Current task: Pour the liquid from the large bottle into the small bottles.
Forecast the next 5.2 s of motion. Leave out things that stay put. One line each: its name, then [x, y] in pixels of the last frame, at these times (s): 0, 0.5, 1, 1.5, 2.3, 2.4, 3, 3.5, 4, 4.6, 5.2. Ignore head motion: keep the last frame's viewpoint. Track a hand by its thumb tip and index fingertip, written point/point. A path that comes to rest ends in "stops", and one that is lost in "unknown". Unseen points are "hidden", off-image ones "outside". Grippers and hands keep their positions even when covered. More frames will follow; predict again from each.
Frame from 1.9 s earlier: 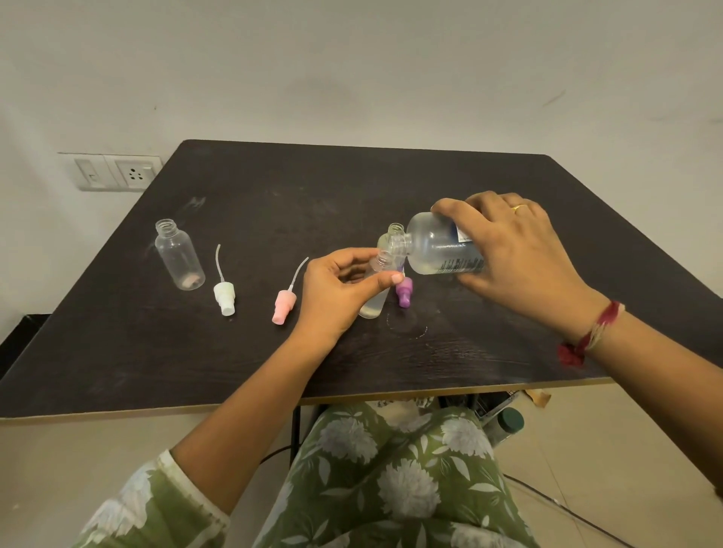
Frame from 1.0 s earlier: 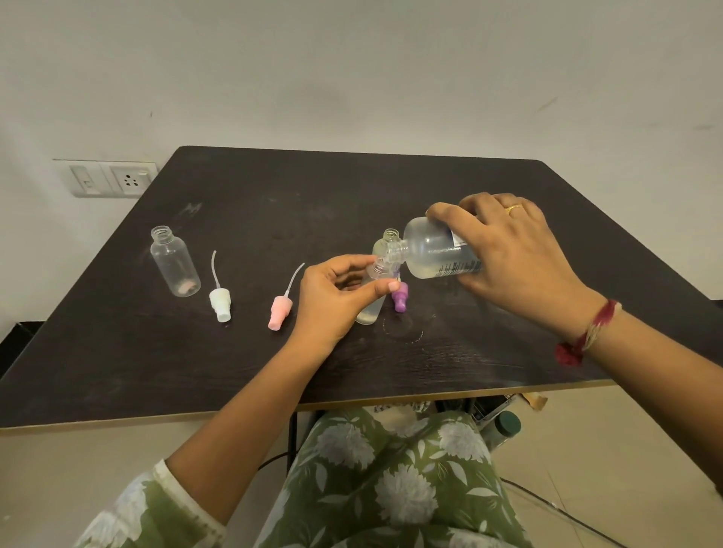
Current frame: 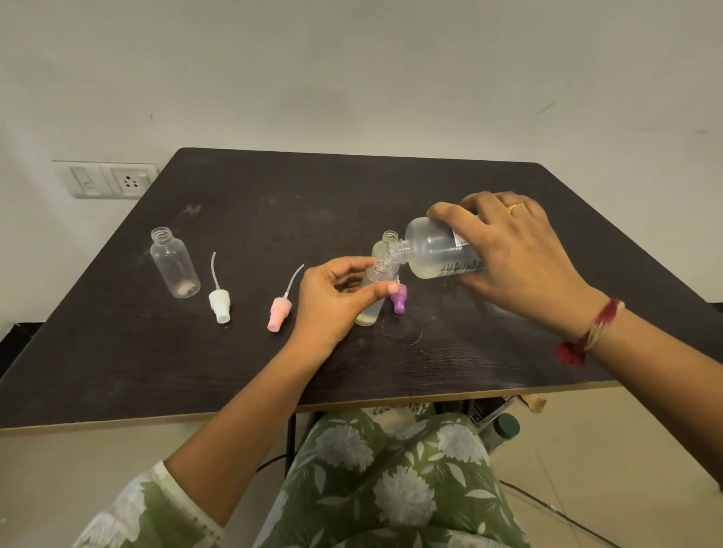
large clear bottle with dark label: [453, 245] [454, 245] [445, 247] [483, 279] [503, 271] [503, 271] [477, 267] [464, 266] [461, 267] [458, 277] [472, 255]
slim small clear bottle: [373, 295] [374, 296] [372, 291] [345, 253] [337, 254] stops
wider small clear bottle: [174, 264] [174, 264] [174, 264] [174, 264] [174, 264] [174, 264] [174, 264] [174, 264] [170, 259] [345, 290] [395, 288]
left hand: [395, 286]/[377, 260] [396, 286]/[378, 259] [391, 281]/[377, 255] [363, 242]/[349, 220] [356, 245]/[337, 232] [357, 247]/[337, 233] [303, 233]/[259, 181] [200, 250]/[137, 226] [191, 242]/[169, 236] [374, 295]/[346, 257] [421, 295]/[396, 260]
right hand: [461, 262]/[441, 208] [462, 261]/[441, 209] [433, 289]/[439, 218] [452, 303]/[477, 243] [473, 291]/[499, 229] [471, 290]/[499, 229] [448, 288]/[474, 227] [434, 289]/[462, 228] [429, 290]/[458, 230] [430, 305]/[450, 234] [460, 293]/[467, 222]

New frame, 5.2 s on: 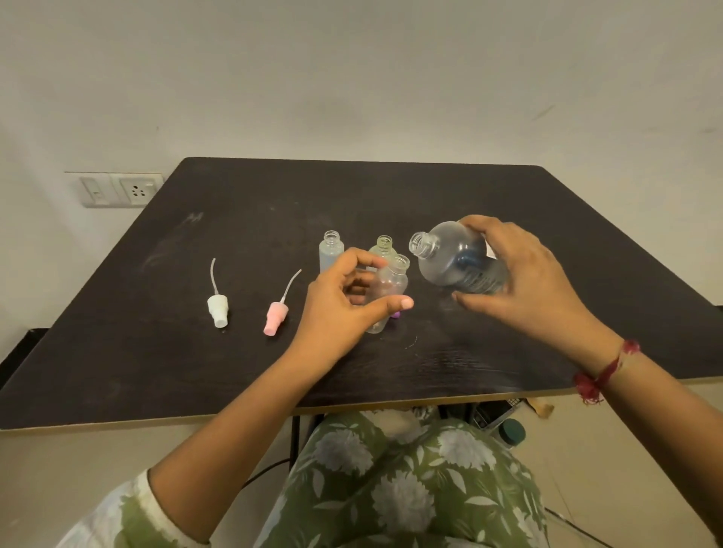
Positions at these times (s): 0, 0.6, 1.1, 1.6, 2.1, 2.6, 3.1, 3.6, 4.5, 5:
right hand: [452, 297]/[458, 226] [461, 283]/[452, 216] [465, 274]/[453, 213] [469, 269]/[453, 209] [471, 263]/[451, 208] [473, 261]/[450, 208] [474, 259]/[452, 206] [472, 260]/[449, 208] [476, 259]/[450, 209] [452, 290]/[451, 221]

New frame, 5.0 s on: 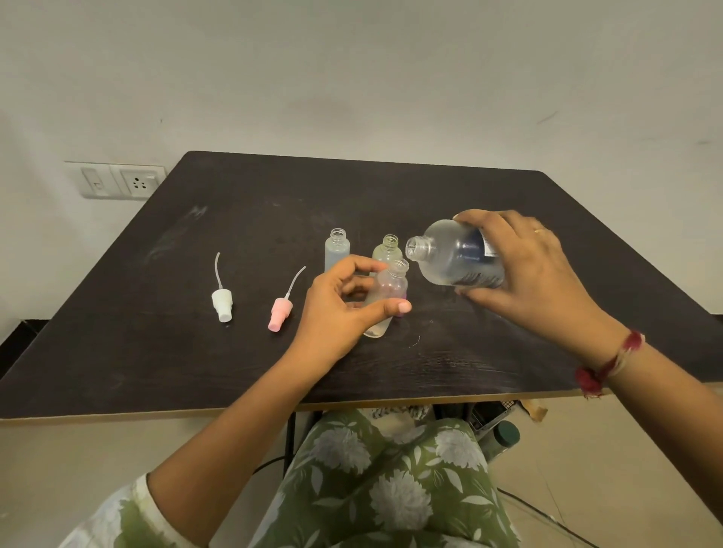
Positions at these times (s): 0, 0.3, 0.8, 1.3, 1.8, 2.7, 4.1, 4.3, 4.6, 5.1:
large clear bottle with dark label: [463, 254] [474, 252] [479, 253] [457, 245] stops
left hand: [413, 303]/[388, 266] [400, 303]/[380, 268] [403, 290]/[380, 254] [402, 289]/[381, 253] [402, 297]/[381, 260] [401, 299]/[380, 263] stops
right hand: [458, 291]/[459, 222] [455, 293]/[472, 221] [451, 280]/[477, 209] [447, 282]/[457, 211] [460, 274]/[451, 210] [469, 254]/[447, 206] [480, 248]/[453, 204] stops

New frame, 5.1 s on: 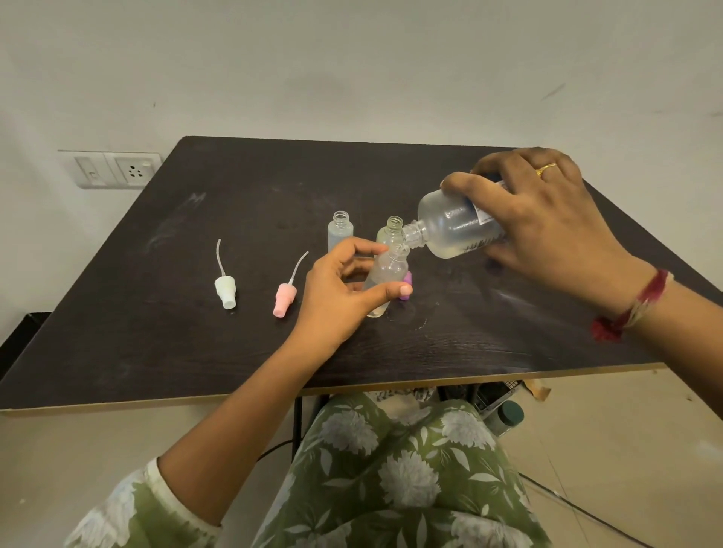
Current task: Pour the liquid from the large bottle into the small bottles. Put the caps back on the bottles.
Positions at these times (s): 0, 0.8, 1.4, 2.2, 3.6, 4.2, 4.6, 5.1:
large clear bottle with dark label: [464, 219] [462, 215] [462, 213] [463, 225] [477, 226] [481, 226] stops
wider small clear bottle: [386, 279] [386, 281] [387, 281] [387, 276] [278, 243] [282, 241] [247, 242] [245, 259]
left hand: [410, 286]/[388, 248] [410, 288]/[388, 249] [413, 287]/[390, 250] [410, 284]/[387, 245] [299, 240]/[270, 213] [299, 238]/[275, 214] [267, 235]/[237, 214] [264, 253]/[233, 231]
right hand: [488, 222]/[456, 177] [486, 208]/[453, 172] [492, 204]/[452, 169] [447, 271]/[455, 194] [443, 236]/[487, 196] [450, 238]/[495, 200] [458, 237]/[522, 195] [405, 284]/[409, 274]

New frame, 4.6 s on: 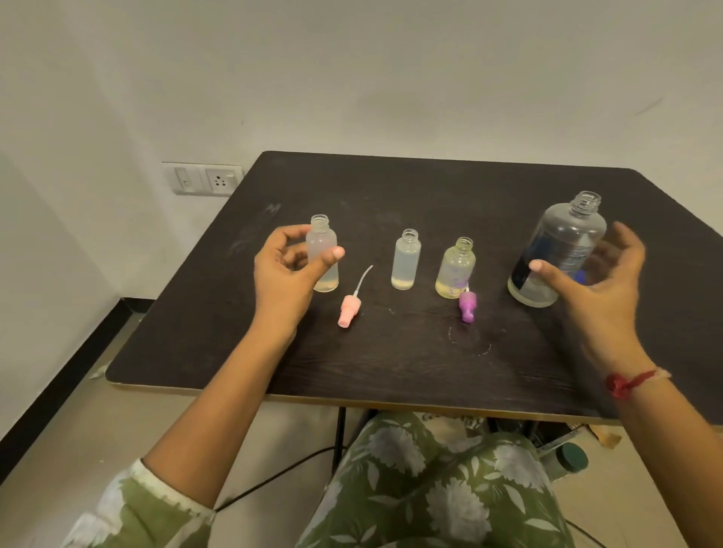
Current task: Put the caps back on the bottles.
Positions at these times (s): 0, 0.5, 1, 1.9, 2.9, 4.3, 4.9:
wider small clear bottle: [323, 254] [320, 270] [275, 227] [254, 262] [262, 268] stops
small yellowish bottle: [455, 269] [455, 269] [455, 269] [455, 269] [455, 269] [472, 288] [473, 290]
purple spray cap: [468, 305] [468, 305] [468, 305] [467, 302] [501, 303] [573, 259] [538, 239]
white spray cap: [290, 297] [290, 297] [290, 297] [257, 307] [265, 312] stops
left hand: [340, 249]/[315, 227] [336, 265]/[310, 243] [291, 220]/[261, 201] [267, 257]/[241, 241] [391, 260]/[361, 220] [482, 292]/[468, 233] [487, 296]/[468, 235]
right hand: [533, 263]/[609, 222] [472, 307]/[478, 297] [470, 306]/[474, 297] [448, 310]/[472, 284] [487, 300]/[500, 287] [570, 238]/[555, 257] [519, 221]/[522, 250]

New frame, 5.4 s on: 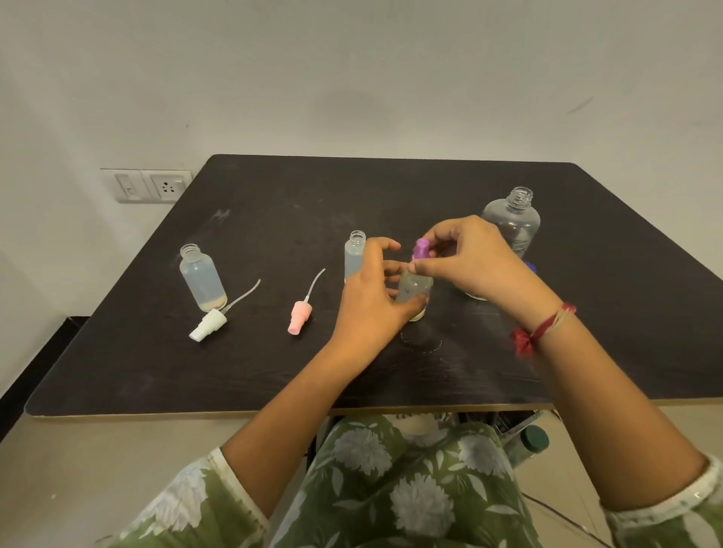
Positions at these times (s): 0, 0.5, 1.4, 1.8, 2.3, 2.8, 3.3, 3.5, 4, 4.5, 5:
left hand: [430, 295]/[402, 244] [430, 298]/[400, 248] [430, 298]/[397, 255] [429, 296]/[397, 257] [429, 296]/[397, 259] [428, 295]/[396, 259] [428, 295]/[396, 261] [428, 297]/[396, 263] [423, 290]/[398, 268] [483, 290]/[434, 226] [542, 288]/[479, 223]
right hand: [407, 264]/[414, 255] [415, 269]/[411, 265] [415, 271]/[414, 238] [413, 279]/[417, 233] [421, 277]/[430, 232] [406, 272]/[419, 233] [413, 274]/[408, 248] [412, 274]/[410, 248] [410, 267]/[410, 248] [524, 265]/[522, 260] [513, 280]/[531, 252]

